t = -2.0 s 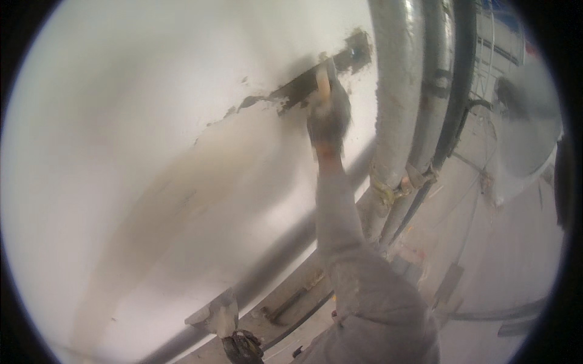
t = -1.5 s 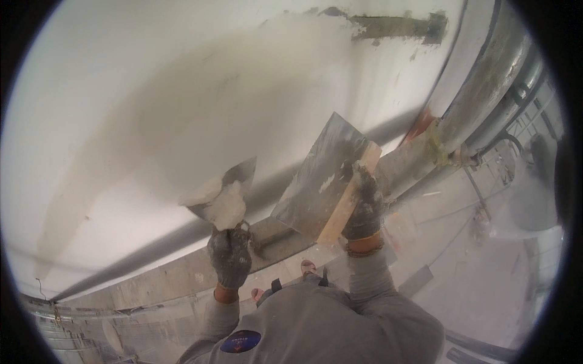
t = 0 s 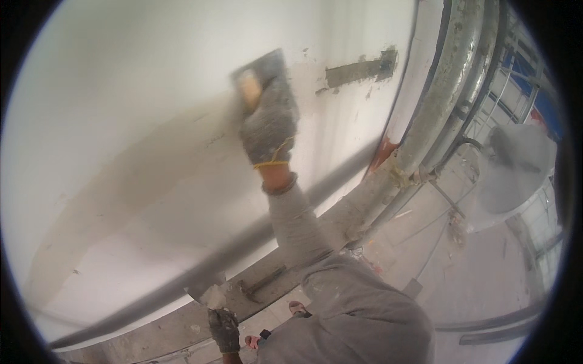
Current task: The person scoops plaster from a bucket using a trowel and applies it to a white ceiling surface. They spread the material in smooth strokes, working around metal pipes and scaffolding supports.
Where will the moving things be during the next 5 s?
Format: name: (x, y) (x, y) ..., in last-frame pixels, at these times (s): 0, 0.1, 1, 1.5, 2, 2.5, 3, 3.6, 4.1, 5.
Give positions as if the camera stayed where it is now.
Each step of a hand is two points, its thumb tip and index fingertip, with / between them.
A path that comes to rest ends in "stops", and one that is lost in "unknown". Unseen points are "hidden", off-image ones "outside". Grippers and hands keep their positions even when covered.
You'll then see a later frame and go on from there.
rectangular steel trowel with wooden grip: (257, 82) (248, 88) (179, 142) (176, 284) (210, 320) (241, 289) (324, 178) (359, 74) (337, 78) (175, 163)
wide metal putty knife: (210, 293) (209, 293) (194, 314) (157, 323) (143, 292) (203, 262) (212, 277) (225, 295) (222, 298) (215, 311)
left hand: (223, 310)/(222, 307) (222, 311)/(223, 310) (207, 332)/(209, 331) (173, 342)/(174, 339) (178, 334)/(159, 313) (224, 305)/(206, 283) (207, 310)/(207, 287) (225, 323)/(223, 309) (219, 327)/(215, 309) (213, 338)/(210, 323)
right hand: (267, 101)/(290, 73) (253, 114)/(273, 83) (174, 164)/(196, 133) (183, 291)/(179, 280) (232, 317)/(219, 308) (263, 280)/(249, 276) (344, 185)/(337, 174) (348, 73)/(358, 72) (326, 96)/(336, 75) (171, 190)/(187, 161)

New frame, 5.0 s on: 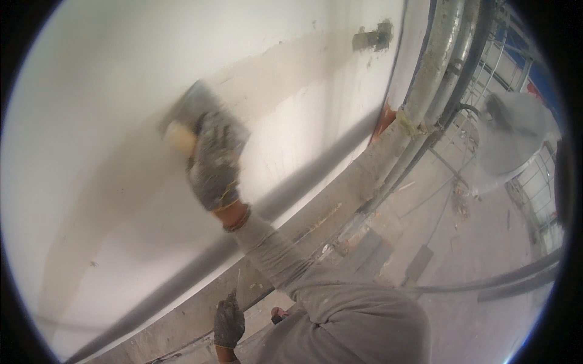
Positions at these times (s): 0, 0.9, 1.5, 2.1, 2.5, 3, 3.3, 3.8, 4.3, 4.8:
rectangular steel trowel with wooden grip: (199, 123) (288, 239) (345, 100) (353, 44) (304, 59) (161, 161) (167, 304) (253, 275) (258, 309) (441, 182)
wide metal putty knife: (238, 280) (199, 247) (233, 249) (234, 277) (241, 277) (214, 306) (194, 320) (162, 306) (215, 263) (255, 179)
left hand: (237, 310)/(233, 294) (216, 285)/(213, 275) (229, 276)/(227, 261) (237, 294)/(233, 284) (239, 301)/(235, 288) (216, 327)/(209, 318) (190, 343)/(198, 342) (174, 336)/(176, 332) (210, 289)/(209, 275) (285, 206)/(279, 201)
right hand: (194, 150)/(211, 119) (299, 246)/(294, 238) (343, 112)/(346, 111) (344, 54)/(351, 47) (297, 79)/(310, 58) (161, 187)/(163, 159) (179, 317)/(159, 305) (265, 295)/(261, 289) (296, 299)/(278, 292) (441, 199)/(442, 192)

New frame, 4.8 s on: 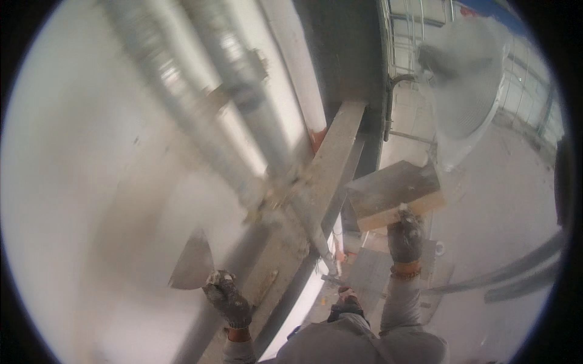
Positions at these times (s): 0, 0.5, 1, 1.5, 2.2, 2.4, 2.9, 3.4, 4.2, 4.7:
rectangular steel trowel with wooden grip: (394, 194) (288, 104) (270, 118) (364, 151) (268, 324) (234, 343) outside outside hidden hidden
wide metal putty knife: (194, 264) (206, 188) (206, 195) (242, 223) (277, 357) outside outside hidden hidden hidden
left hand: (225, 279)/(222, 274) (276, 224)/(261, 216) (274, 218)/(281, 208) (288, 236)/(268, 229) outside outside outside unknown
right hand: (398, 213)/(400, 204) (295, 117)/(295, 100) (273, 131)/(268, 114) (370, 159)/(373, 150) (300, 330)/(276, 330) (241, 345)/(229, 339) outside outside unknown

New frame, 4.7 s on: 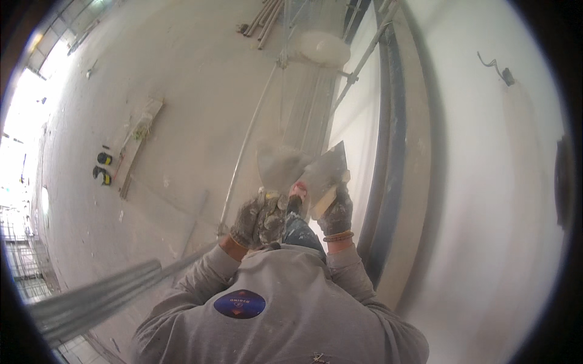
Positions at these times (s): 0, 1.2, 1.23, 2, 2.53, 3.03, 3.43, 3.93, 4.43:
rectangular steel trowel with wooden grip: (326, 178) (350, 30) (351, 30) (342, 20) outside (330, 46) (323, 58) (322, 70) (318, 69)
wide metal putty knife: (278, 167) (322, 26) (323, 22) outside (307, 1) (284, 35) (306, 60) (314, 69) (315, 68)
left hand: (262, 200)/(278, 207) (306, 31)/(306, 30) (307, 27)/(307, 26) outside (305, 6)/(302, 4) (287, 37)/(282, 38) (312, 59)/(309, 61) (320, 65)/(316, 65) (323, 63)/(318, 65)
right hand: (338, 189)/(328, 183) (356, 39)/(353, 31) (359, 37)/(355, 29) (353, 16)/(346, 15) outside (332, 42)/(333, 47) (325, 58)/(325, 58) (319, 71)/(320, 69) (318, 69)/(318, 67)

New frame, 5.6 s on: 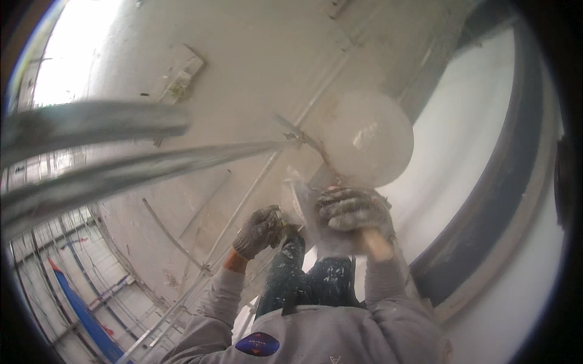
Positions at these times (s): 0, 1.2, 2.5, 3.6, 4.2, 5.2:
rectangular steel trowel with wooden grip: (339, 223) (164, 347) (188, 341) outside outside outside
wide metal putty knife: (293, 207) (155, 334) outside outside outside outside
left hand: (277, 215)/(282, 218) (174, 346)/(160, 343) outside outside outside outside
right hand: (351, 235)/(340, 212) (149, 341)/(152, 339) (185, 341)/(186, 338) outside/(170, 363) (165, 363)/(165, 362) outside

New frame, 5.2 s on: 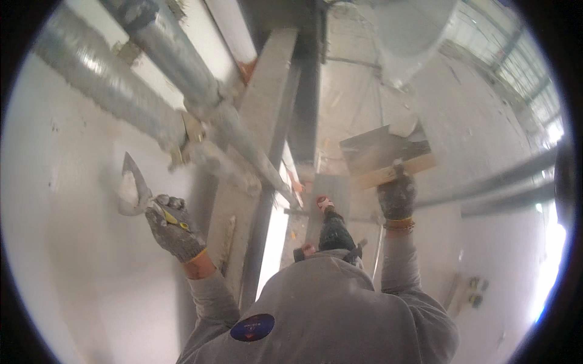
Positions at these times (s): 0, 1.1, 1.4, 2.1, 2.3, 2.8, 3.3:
rectangular steel trowel with wooden grip: (388, 153) (124, 64) (125, 52) (132, 52) (116, 68) (223, 98) (262, 86)
wide metal putty knife: (133, 188) (140, 232) (141, 229) (155, 275) (150, 287) (177, 209) (224, 123)
left hand: (150, 207)/(152, 195) (169, 247)/(167, 236) (160, 246)/(165, 232) (178, 284)/(180, 269) (179, 295)/(172, 278) (279, 246)/(255, 240) (251, 134)/(237, 127)
right hand: (390, 171)/(396, 161) (118, 86)/(125, 50) (138, 75)/(136, 44) (121, 76)/(133, 45) (129, 86)/(125, 54) (226, 79)/(220, 82) (273, 63)/(263, 69)

